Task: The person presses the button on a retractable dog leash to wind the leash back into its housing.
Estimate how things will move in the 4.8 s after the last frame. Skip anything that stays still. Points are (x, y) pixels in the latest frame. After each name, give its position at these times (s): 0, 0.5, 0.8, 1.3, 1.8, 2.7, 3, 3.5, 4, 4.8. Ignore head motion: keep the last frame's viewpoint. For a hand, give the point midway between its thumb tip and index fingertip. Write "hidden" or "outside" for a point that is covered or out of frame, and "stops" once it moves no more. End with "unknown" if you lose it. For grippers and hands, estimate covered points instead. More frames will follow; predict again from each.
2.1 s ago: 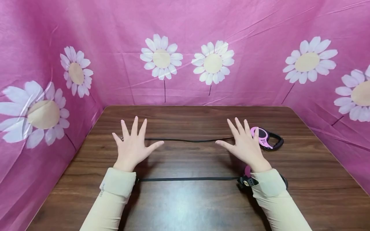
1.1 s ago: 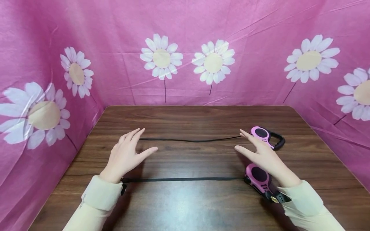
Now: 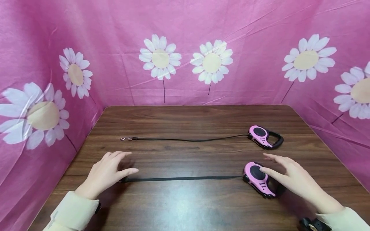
pink and black retractable dog leash: (258, 177) (258, 177) (258, 177) (257, 175) (257, 173) (256, 166) (257, 162) (262, 152) (264, 149) (256, 146)
left hand: (136, 163) (133, 174) (132, 179) (127, 184) (126, 183) (125, 168) (125, 165) (122, 159) (121, 157) (126, 152)
right hand: (268, 163) (271, 180) (275, 186) (277, 198) (273, 198) (270, 188) (273, 181) (280, 172) (278, 164) (276, 154)

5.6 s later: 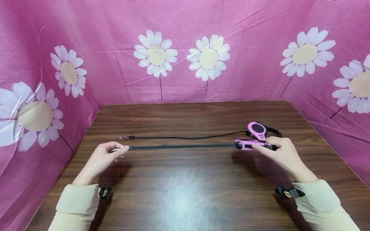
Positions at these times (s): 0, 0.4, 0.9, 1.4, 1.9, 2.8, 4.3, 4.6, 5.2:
pink and black retractable dog leash: (250, 145) (251, 145) (249, 145) (246, 145) (243, 146) (237, 148) (227, 139) (225, 137) (223, 136)
left hand: (128, 150) (128, 150) (130, 150) (132, 150) (134, 151) (137, 152) (147, 143) (148, 141) (149, 139)
right hand: (268, 151) (269, 151) (267, 150) (266, 149) (262, 150) (255, 150) (244, 142) (241, 141) (237, 140)

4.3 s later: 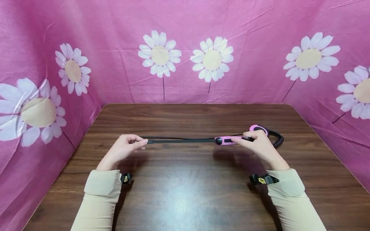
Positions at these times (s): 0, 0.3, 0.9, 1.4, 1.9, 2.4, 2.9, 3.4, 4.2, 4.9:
pink and black retractable dog leash: (229, 141) (227, 139) (225, 138) (225, 139) (223, 139) (221, 138) (221, 131) (222, 132) (219, 134) (217, 135)
left hand: (149, 143) (150, 141) (151, 138) (151, 139) (154, 141) (156, 139) (158, 133) (162, 134) (164, 136) (165, 138)
right hand: (246, 144) (244, 143) (239, 142) (239, 143) (237, 144) (235, 142) (236, 135) (237, 136) (233, 137) (230, 138)

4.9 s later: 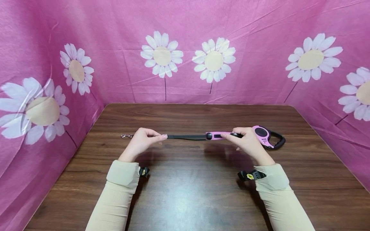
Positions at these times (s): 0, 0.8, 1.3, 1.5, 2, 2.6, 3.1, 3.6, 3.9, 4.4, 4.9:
pink and black retractable dog leash: (220, 136) (218, 137) (218, 137) (218, 137) (216, 138) (212, 139) (210, 140) (209, 140) stops
left hand: (168, 139) (169, 140) (169, 140) (169, 141) (170, 141) (172, 142) (173, 142) stops
right hand: (233, 140) (231, 140) (231, 141) (231, 141) (229, 141) (225, 143) (222, 144) stops

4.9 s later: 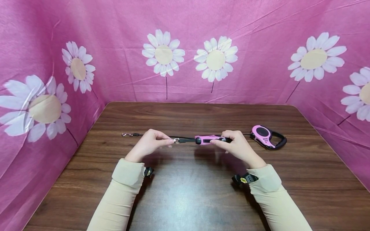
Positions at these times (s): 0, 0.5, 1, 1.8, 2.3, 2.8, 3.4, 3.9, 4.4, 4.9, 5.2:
pink and black retractable dog leash: (209, 140) (208, 141) (207, 141) (208, 141) (207, 141) (207, 142) (206, 144) (204, 148) (205, 152) (204, 154) (203, 155)
left hand: (176, 143) (179, 144) (181, 145) (179, 145) (179, 145) (181, 146) (181, 149) (180, 154) (181, 157) (180, 161) (180, 165)
right hand: (221, 145) (221, 145) (221, 146) (221, 146) (221, 146) (220, 147) (218, 149) (216, 153) (217, 159) (218, 167) (218, 169)

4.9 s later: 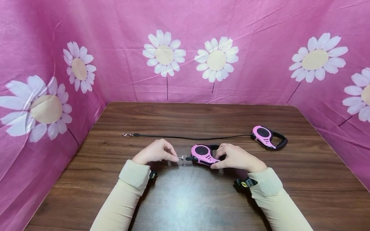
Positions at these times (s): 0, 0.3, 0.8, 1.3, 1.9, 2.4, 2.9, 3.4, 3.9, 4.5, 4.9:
left hand: (181, 162) (180, 165) (179, 168) (179, 168) (179, 162) (166, 141) (159, 135) (156, 133) (155, 132) (153, 132) (152, 132)
right hand: (219, 168) (219, 170) (219, 171) (219, 161) (230, 148) (241, 141) (251, 133) (259, 128) (265, 127) (268, 127) (269, 127)

